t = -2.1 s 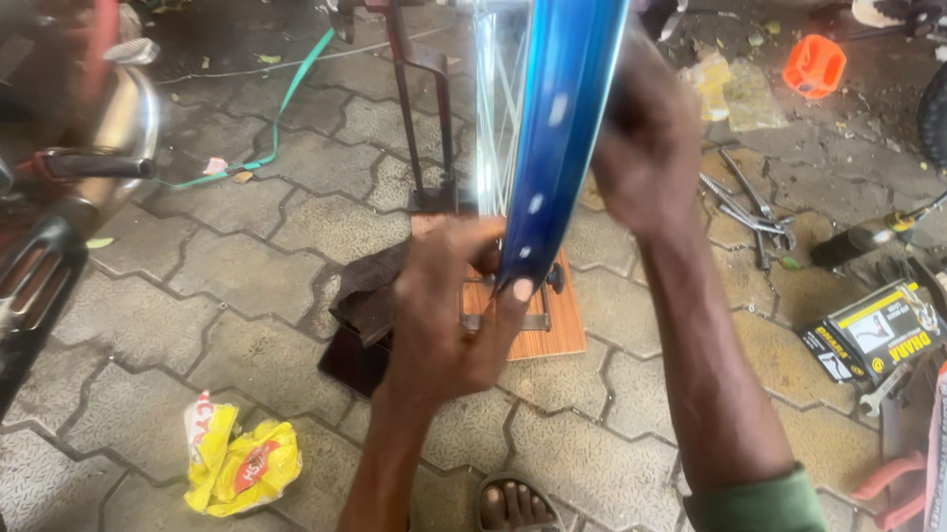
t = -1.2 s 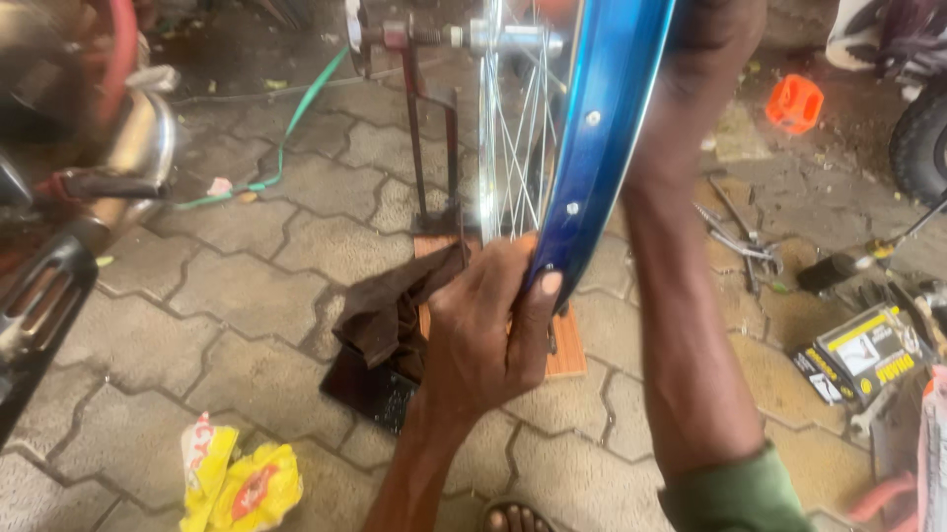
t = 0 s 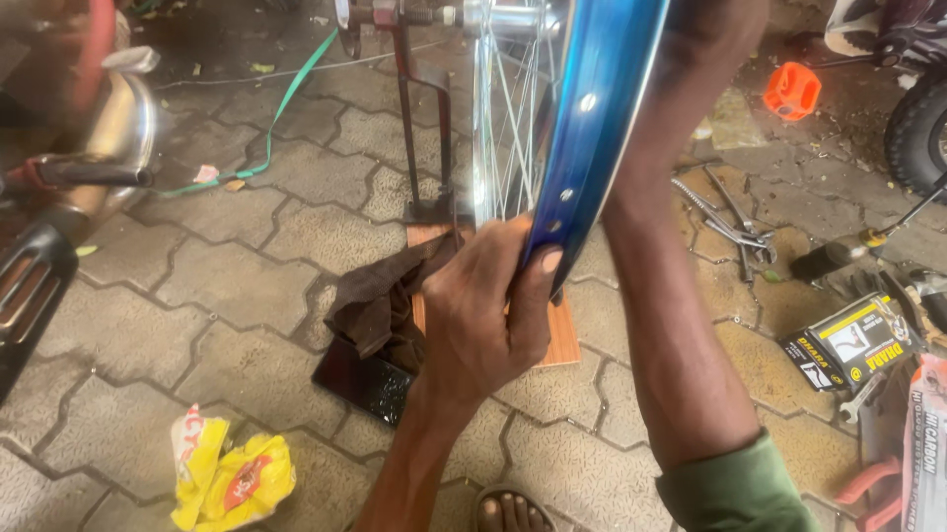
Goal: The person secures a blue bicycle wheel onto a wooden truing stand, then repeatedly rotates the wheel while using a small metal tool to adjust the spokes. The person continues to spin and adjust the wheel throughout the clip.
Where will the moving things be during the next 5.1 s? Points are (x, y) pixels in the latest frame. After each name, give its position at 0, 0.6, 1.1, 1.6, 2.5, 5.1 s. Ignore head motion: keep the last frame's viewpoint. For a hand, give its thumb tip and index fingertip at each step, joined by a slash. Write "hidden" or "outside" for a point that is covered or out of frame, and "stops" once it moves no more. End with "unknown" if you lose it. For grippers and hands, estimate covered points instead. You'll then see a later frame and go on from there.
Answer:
blue bicycle wheel: (570, 126) (567, 127) (566, 124) (570, 122) (568, 80) (553, 210)
left hand: (545, 249)/(548, 237) (546, 240)/(534, 198) (539, 253)/(543, 220) (537, 255)/(541, 252) (533, 252)/(537, 248) (491, 285)/(519, 256)
right hand: outside (603, 4)/(617, 5) (613, 17)/(606, 55) (622, 0)/outside (566, 38)/(603, 18) (637, 119)/(620, 135)

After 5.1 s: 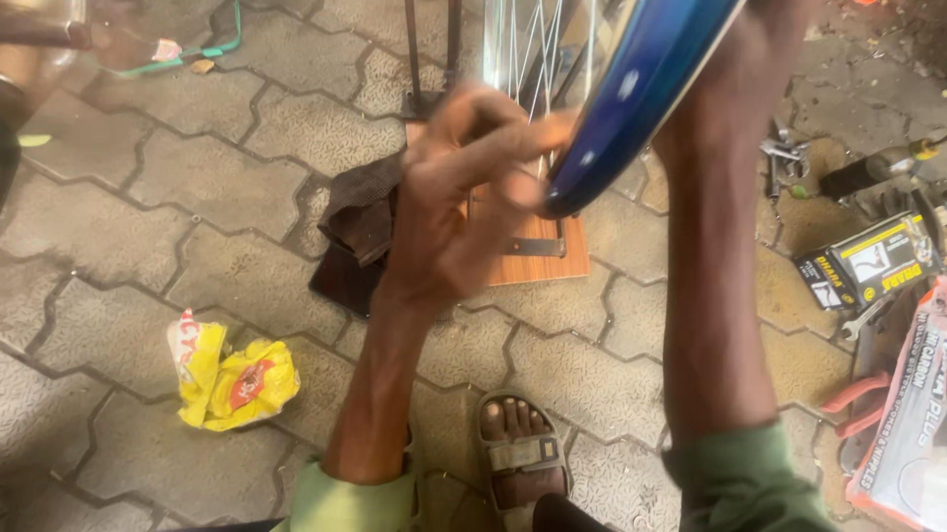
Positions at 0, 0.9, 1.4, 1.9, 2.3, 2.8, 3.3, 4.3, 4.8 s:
blue bicycle wheel: (607, 81) (603, 138) (617, 105) (642, 79) (668, 65) (666, 74) (653, 72) (663, 31) outside
left hand: (524, 176)/(554, 144) (536, 180)/(526, 152) (615, 176)/(589, 106) (638, 132)/(612, 70) (633, 134)/(622, 71) (652, 126)/(611, 104) (640, 117)/(620, 94) (686, 62)/(641, 63) (646, 24)/(646, 28)
right hand: outside (557, 245)/(564, 246) (559, 242)/(566, 250) (555, 245)/(566, 246) (554, 245)/(563, 247) (553, 247)/(564, 253) (556, 244)/(564, 247) (556, 242)/(564, 248) (569, 236)/(568, 234)

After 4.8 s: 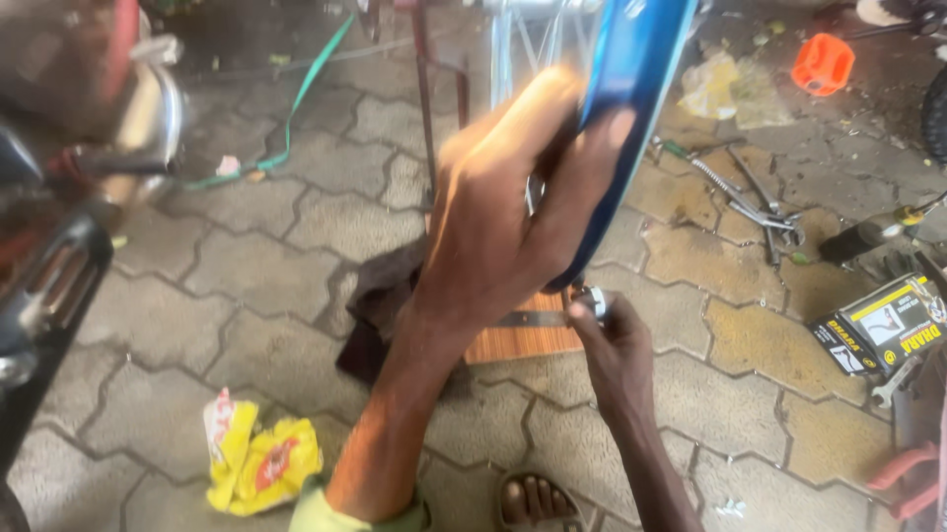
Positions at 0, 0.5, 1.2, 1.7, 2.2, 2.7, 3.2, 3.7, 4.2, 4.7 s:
blue bicycle wheel: (607, 96) (559, 138) (555, 129) (586, 86) (592, 74) (593, 80) (592, 68) (590, 90) (591, 95) (594, 83)
small round metal spoke wrench: (593, 303) (599, 244) (606, 184) hidden hidden hidden hidden hidden hidden hidden
left hand: (595, 148)/(601, 147) (520, 280)/(516, 250) (536, 281)/(531, 279) (560, 228)/(556, 197) (572, 196)/(571, 163) (570, 202)/(573, 172) (577, 202)/(532, 143) (570, 201)/(566, 158) (569, 201)/(558, 144) (571, 187)/(568, 131)
right hand: (575, 308)/(575, 306) (589, 262)/(614, 235) (591, 204)/(609, 164) (613, 11)/(608, 24) outside outside outside outside outside outside

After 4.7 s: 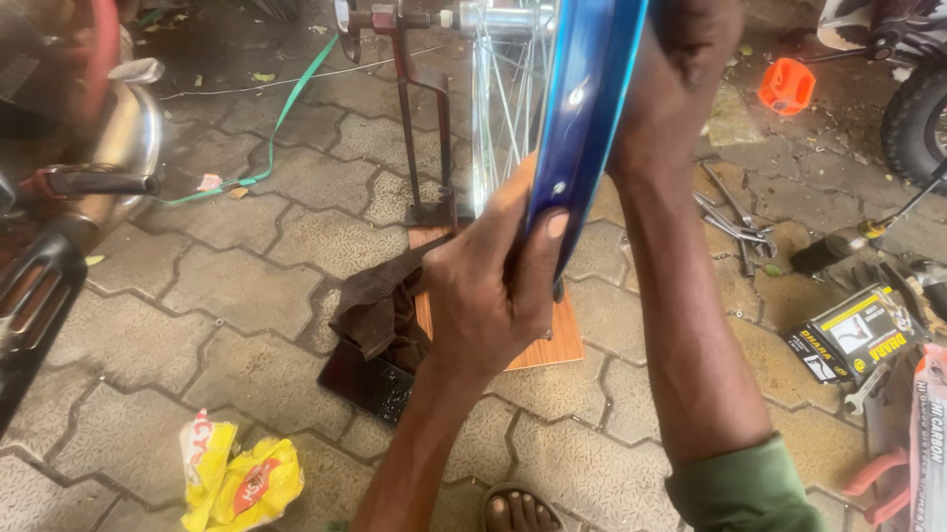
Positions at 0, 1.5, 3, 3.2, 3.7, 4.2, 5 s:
left hand: (543, 216)/(540, 162) (548, 226)/(554, 205) (542, 239)/(548, 219) (554, 229)/(551, 206) (545, 234)/(548, 200) (548, 232)/(548, 214) (544, 226)/(537, 198)
right hand: outside/(621, 6) (570, 29)/(587, 62) (587, 55)/(580, 81) (565, 68)/(597, 67) (600, 44)/(579, 91) (581, 61)/(616, 22) (566, 72)/(595, 66)

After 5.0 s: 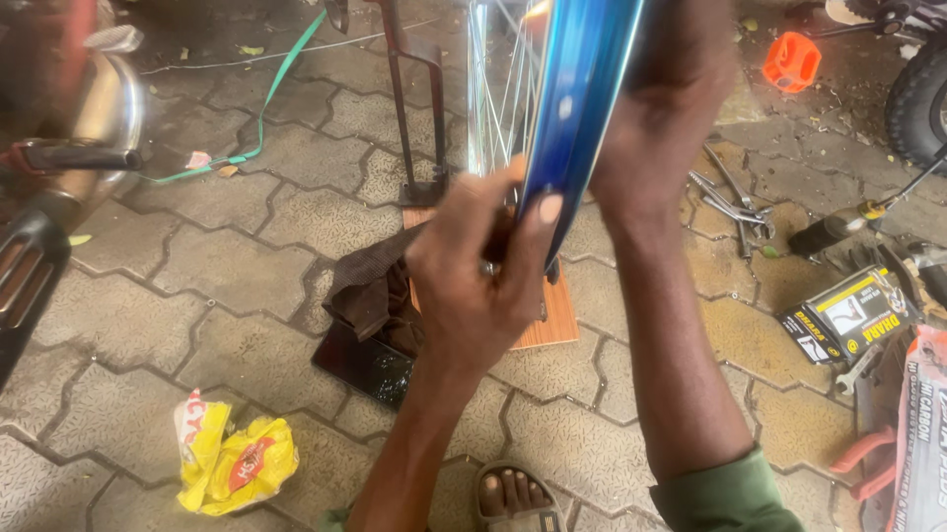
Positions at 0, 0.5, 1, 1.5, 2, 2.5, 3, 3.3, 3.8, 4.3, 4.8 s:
blue bicycle wheel: (553, 109) (554, 105) (561, 112) (561, 109) (558, 107) (559, 115) (557, 176) (548, 192) (539, 201) (547, 203) (557, 203)
left hand: (535, 204)/(529, 175) (536, 212)/(538, 202) (540, 216)/(541, 212) (558, 209)/(508, 150) (540, 212)/(545, 194) (538, 210)/(542, 197) (490, 250)/(498, 259) (411, 221)/(452, 214) (440, 243)/(454, 217) (479, 259)/(473, 227) (499, 262)/(485, 239)
right hand: (560, 41)/(590, 34) (597, 30)/(558, 44) (599, 22)/(611, 27) (592, 22)/(620, 0) (566, 17)/(570, 22) (607, 35)/(623, 41) (624, 162)/(604, 176) (545, 329)/(563, 324) (543, 327)/(556, 334) stops

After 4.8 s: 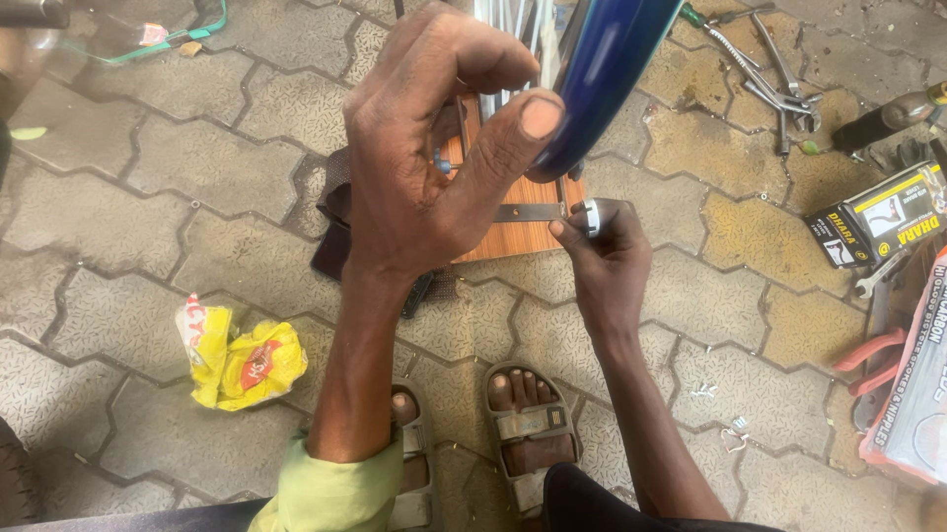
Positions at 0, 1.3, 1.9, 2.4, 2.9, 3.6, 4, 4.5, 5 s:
blue bicycle wheel: (589, 74) (629, 23) (632, 15) (602, 13) outside stops
small round metal spoke wrench: (590, 219) (594, 213) (597, 214) (577, 265) (558, 258) stops
left hand: (546, 116)/(519, 94) (602, 68)/(564, 66) (618, 68)/(571, 72) (569, 138)/(548, 135) outside/(511, 22) outside outside outside outside
right hand: (558, 225)/(571, 228) (561, 219)/(575, 219) (565, 221)/(578, 222) (562, 259)/(571, 261) (613, 216)/(615, 210) outside outside outside outside

